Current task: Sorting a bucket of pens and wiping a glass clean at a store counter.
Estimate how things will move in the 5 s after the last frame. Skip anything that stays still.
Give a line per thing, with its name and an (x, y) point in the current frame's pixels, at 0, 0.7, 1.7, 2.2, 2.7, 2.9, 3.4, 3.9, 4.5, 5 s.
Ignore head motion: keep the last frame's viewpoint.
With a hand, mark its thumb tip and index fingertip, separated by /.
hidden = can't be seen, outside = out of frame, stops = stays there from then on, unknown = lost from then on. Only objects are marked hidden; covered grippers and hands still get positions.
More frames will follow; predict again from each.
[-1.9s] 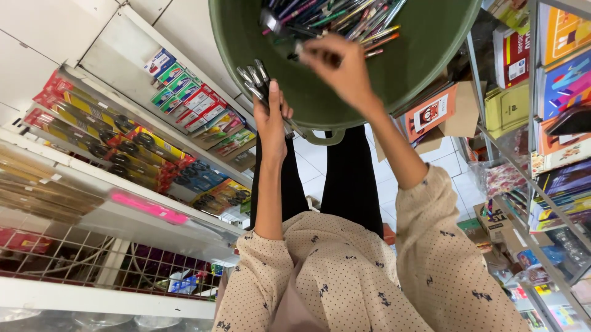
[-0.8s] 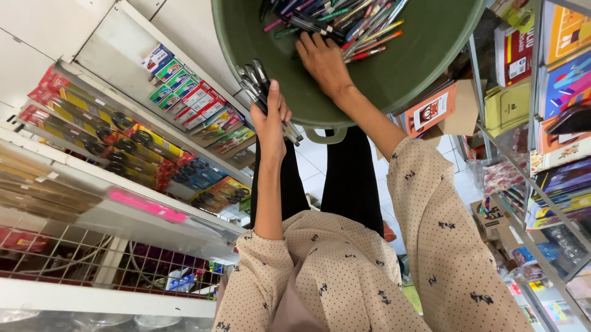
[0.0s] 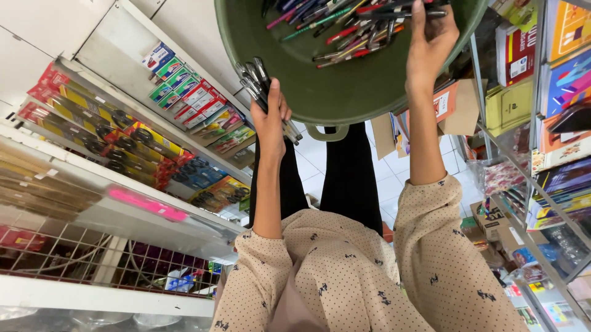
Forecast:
large bunch of black pens: (267, 98) (282, 99) outside hidden hidden hidden hidden hidden hidden hidden
left hand: (274, 83)/(278, 96) (283, 77)/(283, 70) (566, 160)/(543, 143) outside unknown
right hand: (419, 6)/(420, 4) (389, 42)/(401, 22) outside unknown

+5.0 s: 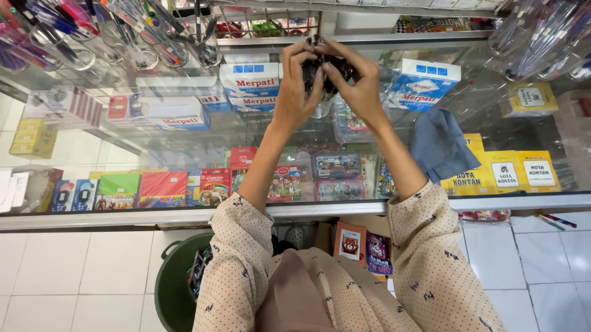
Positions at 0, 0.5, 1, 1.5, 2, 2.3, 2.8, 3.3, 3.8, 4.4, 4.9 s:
large bunch of black pens: (326, 72) (297, 94) (324, 110) (449, 14) outside outside stops
clear glass packed with black pens: (320, 104) (320, 104) (290, 124) (391, 48) (422, 24) (430, 30) stops
blue-grey cloth: (440, 146) (440, 146) (417, 142) (439, 140) (443, 138) (439, 132) (427, 120) (384, 141) (408, 159) (395, 136) (395, 136)
clear drinking glass: (208, 53) (208, 53) (208, 53) (208, 53) (208, 53) (208, 53) (208, 53) (136, 68) (215, 89) (289, 131) (288, 139)
small bunch of black pens: (199, 28) (199, 28) (199, 28) hidden hidden hidden hidden (108, 40) (197, 72) (279, 116) (252, 140)
left hand: (323, 70)/(312, 52) (286, 85)/(254, 60) (306, 130)/(272, 100) (388, 60)/(352, 32) (399, 45)/(363, 24) (407, 47)/(375, 23) (374, 93)/(362, 74) (179, 69)/(128, 65) (251, 93)/(213, 67) (312, 147)/(296, 111) (313, 155)/(293, 115)
right hand: (325, 63)/(321, 43) (291, 77)/(293, 43) (382, 162)/(408, 118) (411, 142)/(410, 123) (412, 146)/(410, 132) (410, 145)/(408, 132) (434, 129)/(430, 136) (400, 137)/(406, 128) (423, 157)/(430, 144) (329, 168)/(359, 113) (287, 136)/(289, 118)

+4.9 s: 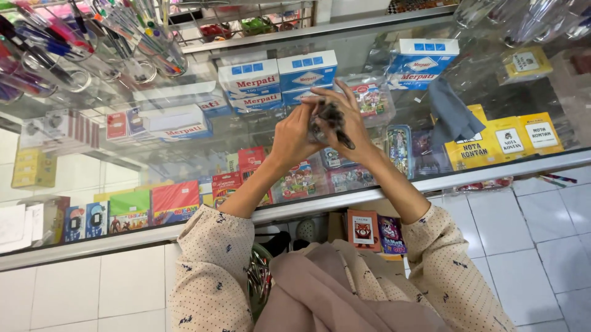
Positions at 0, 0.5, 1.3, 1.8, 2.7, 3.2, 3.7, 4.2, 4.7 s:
blue-grey cloth: (452, 114) (452, 114) (452, 114) (444, 88) (337, 121) (343, 135) (328, 118) (352, 146) (349, 148)
clear drinking glass: (319, 124) (322, 127) (318, 123) (315, 122) (316, 127) (329, 121) (313, 107) (318, 120) (303, 116)
small bunch of black pens: (331, 120) (391, 69) (375, 86) (421, 128) stops
left hand: (333, 142)/(315, 101) (333, 133)/(315, 102) (328, 128)/(308, 99) (326, 130)/(305, 99) (321, 136)/(323, 103) (326, 119)/(347, 108) (331, 127)/(331, 96) (341, 155)/(339, 107) (331, 152)/(324, 103)
right hand: (312, 122)/(314, 104) (383, 74)/(385, 77) (336, 108)/(347, 78) (406, 76)/(431, 53) (346, 143)/(331, 134) (337, 131)/(332, 121) (320, 123)/(316, 100) (340, 131)/(322, 111) (337, 134)/(320, 120)

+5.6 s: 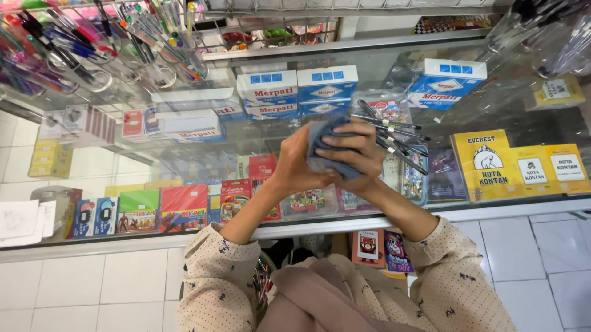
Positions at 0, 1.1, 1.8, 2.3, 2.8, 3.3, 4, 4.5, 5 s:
blue-grey cloth: (331, 148) (358, 158) (317, 132) (332, 148) (320, 131) (317, 119) (325, 133) (326, 133) (487, 114)
clear drinking glass: (316, 152) (337, 158) (312, 112) (280, 99) (303, 97) (284, 96) (311, 106) (290, 103) (260, 111)
left hand: (340, 170)/(328, 123) (342, 180)/(349, 154) (289, 97)/(324, 104) (256, 84)/(290, 83) (279, 81)/(314, 88) (260, 77)/(296, 81) (324, 121)/(318, 93) (297, 108)/(301, 92) (247, 100)/(270, 98)
right hand: (318, 166)/(322, 151) (387, 122)/(362, 145) (322, 144)/(305, 125) (319, 141)/(324, 138) (317, 133)/(310, 114) (327, 128)/(337, 111) (325, 123)/(317, 105) (326, 121)/(311, 113) (532, 97)/(526, 91)

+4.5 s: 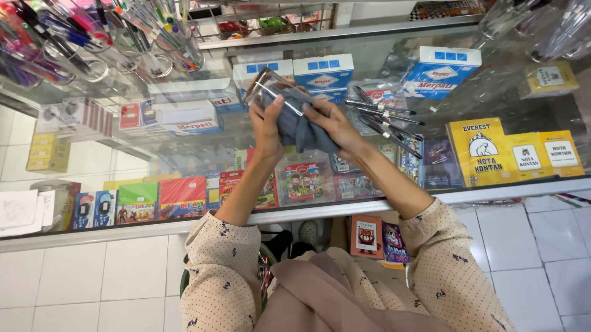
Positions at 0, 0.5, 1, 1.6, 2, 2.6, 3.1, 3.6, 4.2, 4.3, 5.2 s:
blue-grey cloth: (301, 124) (471, 87) (453, 104) (441, 123) (441, 123) (441, 123) (441, 123) (441, 123) (441, 123) (441, 123) hidden
clear drinking glass: (270, 94) (239, 105) (231, 111) (276, 114) (297, 114) (298, 111) (299, 118) (309, 126) (306, 124) (307, 125) (335, 143)
small bunch of black pens: (385, 120) (385, 120) (385, 120) (385, 120) (385, 120) (355, 108) (365, 68) (333, 71) (298, 102) (299, 105) (348, 115)
left hand: (277, 99)/(280, 81) (225, 95)/(249, 90) (215, 99)/(241, 96) (262, 102)/(281, 96) (312, 135)/(284, 93) (315, 126)/(285, 95) (317, 131)/(289, 98) (325, 145)/(301, 103) (322, 146)/(296, 104) (322, 147)/(296, 106) (195, 259)/(150, 219)
right hand: (309, 109)/(293, 102) (515, 65)/(510, 60) (470, 92)/(481, 79) (293, 114)/(275, 89) (315, 97)/(308, 93) (349, 125)/(363, 101) (355, 68)/(363, 68) (349, 49)/(340, 54) (316, 60)/(314, 43) (324, 60)/(312, 49) outside

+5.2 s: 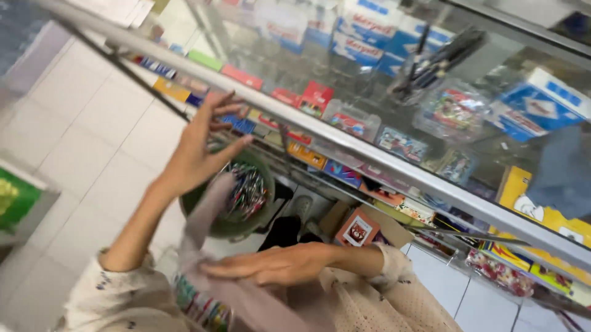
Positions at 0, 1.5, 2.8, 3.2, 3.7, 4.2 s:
few grey clear-barrelled pens: hidden (248, 234) (226, 226) (236, 235) (227, 228) (222, 239)
left hand: (250, 141)/(232, 90) (238, 235)/(242, 234) (225, 230)/(229, 230) (231, 234)/(241, 240) (227, 233)/(232, 234) (224, 231)/(229, 238)
right hand: (254, 285)/(214, 274) (266, 210)/(270, 210) (269, 207)/(271, 201) (251, 234)/(240, 224) (262, 205)/(265, 201) (246, 216)/(247, 210)

